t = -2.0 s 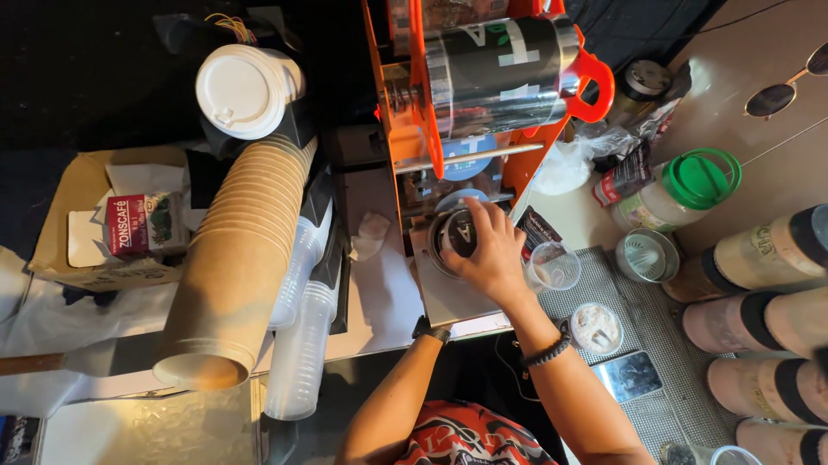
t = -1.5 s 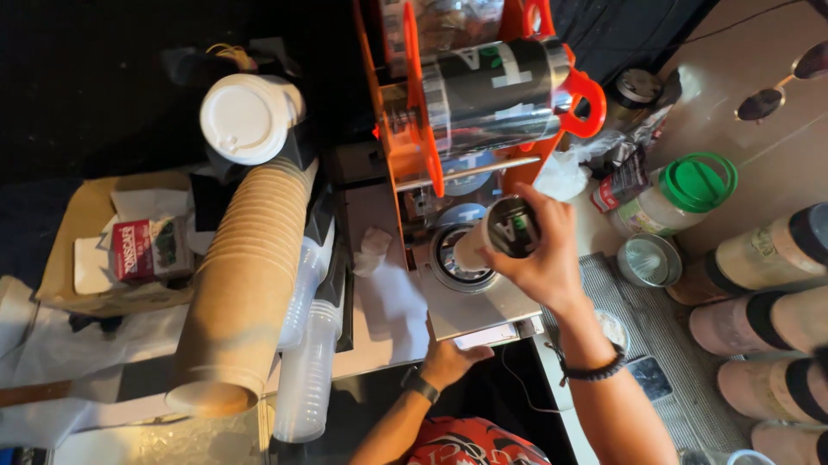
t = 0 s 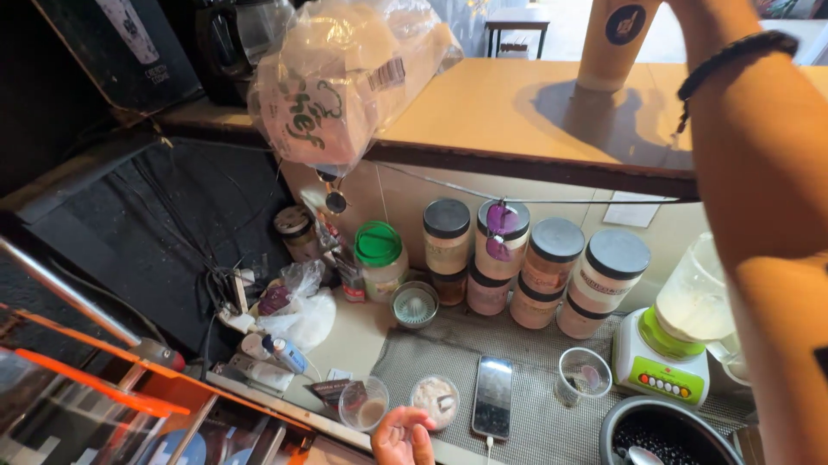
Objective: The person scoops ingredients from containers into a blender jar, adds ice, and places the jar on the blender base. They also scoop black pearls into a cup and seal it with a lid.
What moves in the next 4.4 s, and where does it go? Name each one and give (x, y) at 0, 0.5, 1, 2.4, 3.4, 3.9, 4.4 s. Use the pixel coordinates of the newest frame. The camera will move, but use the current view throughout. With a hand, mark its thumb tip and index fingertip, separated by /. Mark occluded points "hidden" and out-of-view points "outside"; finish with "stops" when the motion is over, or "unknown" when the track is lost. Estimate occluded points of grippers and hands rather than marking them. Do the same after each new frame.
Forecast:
plastic cup of iced brown drink: (435, 399) (435, 399) (435, 399) (272, 454) (287, 458) (263, 448) (296, 436)
metal sliding tray of cup sealer: outside outside outside outside outside outside (345, 442)
left hand: (424, 428)/(403, 412) (462, 428)/(457, 412) (403, 422)/(395, 407) outside outside outside outside

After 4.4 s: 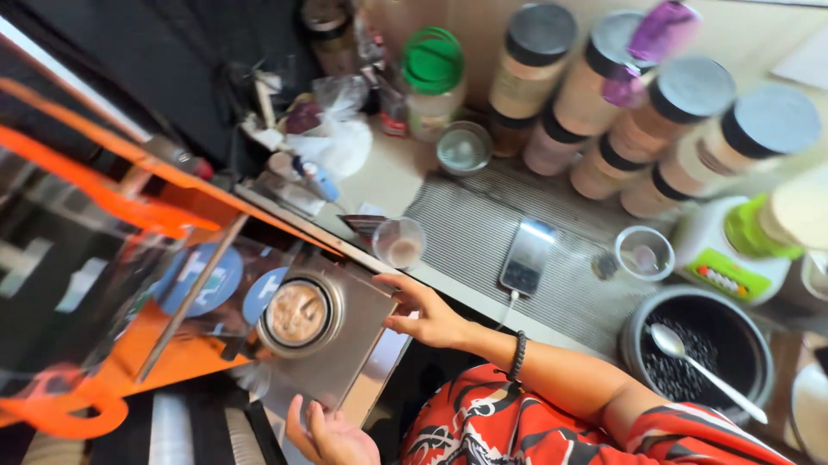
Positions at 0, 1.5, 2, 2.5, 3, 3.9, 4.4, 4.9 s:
plastic cup of iced brown drink: (295, 313) (257, 303) (270, 310) (282, 318) (294, 325) hidden hidden hidden
metal sliding tray of cup sealer: (347, 341) (302, 324) (291, 313) (299, 299) (349, 348) hidden hidden hidden
left hand: (313, 408)/(298, 398) (263, 404)/(202, 428) outside (70, 443)/(25, 435) outside outside outside outside
right hand: (387, 322)/(374, 279) (333, 327)/(318, 250) (300, 316)/(280, 235) (314, 301)/(307, 285) (393, 372)/(372, 356) outside outside outside

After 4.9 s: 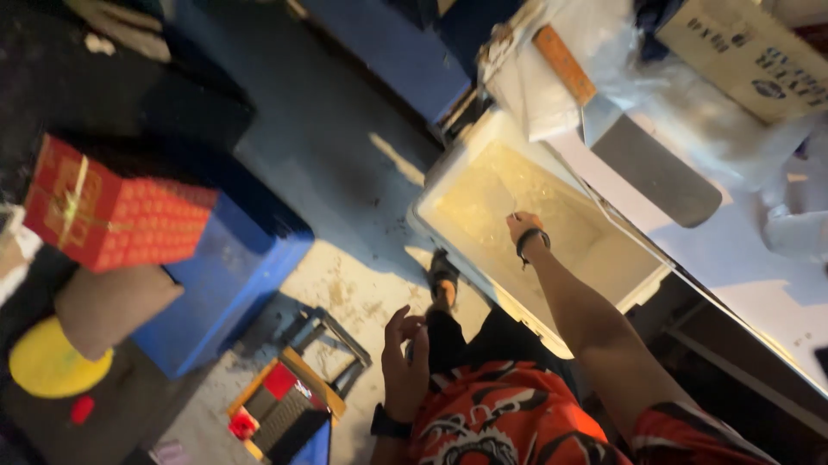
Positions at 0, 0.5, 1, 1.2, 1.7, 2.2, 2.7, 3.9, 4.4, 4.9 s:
translucent plastic ice scoop: (502, 201) (493, 209) (780, 437) outside outside (754, 369) (661, 286) outside stops
left hand: (421, 332)/(405, 307) (414, 314)/(399, 287) (563, 362)/(571, 330) (625, 399)/(638, 371) (705, 401)/(715, 373) (638, 326)/(643, 304) (592, 302)/(603, 286) outside outside outside
right hand: (508, 217)/(509, 221) (513, 238)/(511, 252) outside/(746, 461) outside outside (690, 380)/(680, 370) (618, 326)/(604, 307) outside outside outside

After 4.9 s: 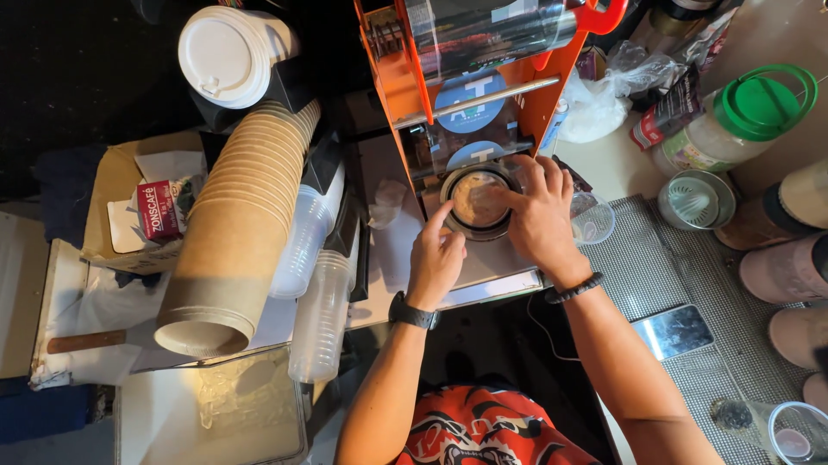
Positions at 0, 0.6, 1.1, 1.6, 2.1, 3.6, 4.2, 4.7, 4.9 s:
plastic cup of iced brown drink: (481, 199) (481, 199) (481, 199) (472, 176) hidden hidden hidden hidden hidden
metal sliding tray of cup sealer: (489, 258) (489, 258) (489, 258) (484, 227) (481, 182) (493, 191) stops
metal lever handle of cup sealer: hidden hidden hidden hidden hidden hidden hidden outside (676, 102)
left hand: (458, 235)/(450, 200) (452, 238)/(444, 204) (435, 235)/(422, 201) (410, 206)/(397, 180) (375, 139)/(362, 119) unknown
right hand: (518, 209)/(491, 192) (515, 210)/(486, 193) (531, 237)/(528, 199) (509, 249)/(526, 209) (496, 189)/(548, 132) outside outside outside (805, 181)/(734, 184)

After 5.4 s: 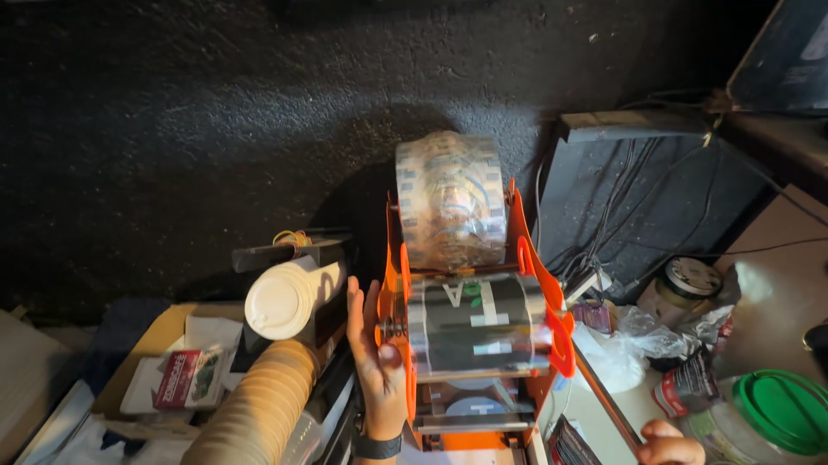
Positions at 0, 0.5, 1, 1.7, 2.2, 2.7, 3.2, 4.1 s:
plastic cup of iced brown drink: hidden hidden hidden (470, 437) (457, 429) (448, 431) (446, 440) hidden
metal sliding tray of cup sealer: (475, 426) (475, 426) (485, 426) outside outside stops
metal lever handle of cup sealer: (608, 403) (601, 400) (665, 414) hidden hidden hidden hidden (679, 307)
right hand: (649, 456)/(651, 451) outside outside (562, 458)/(555, 446) outside/(470, 455) outside/(459, 402) outside/(438, 401) unknown

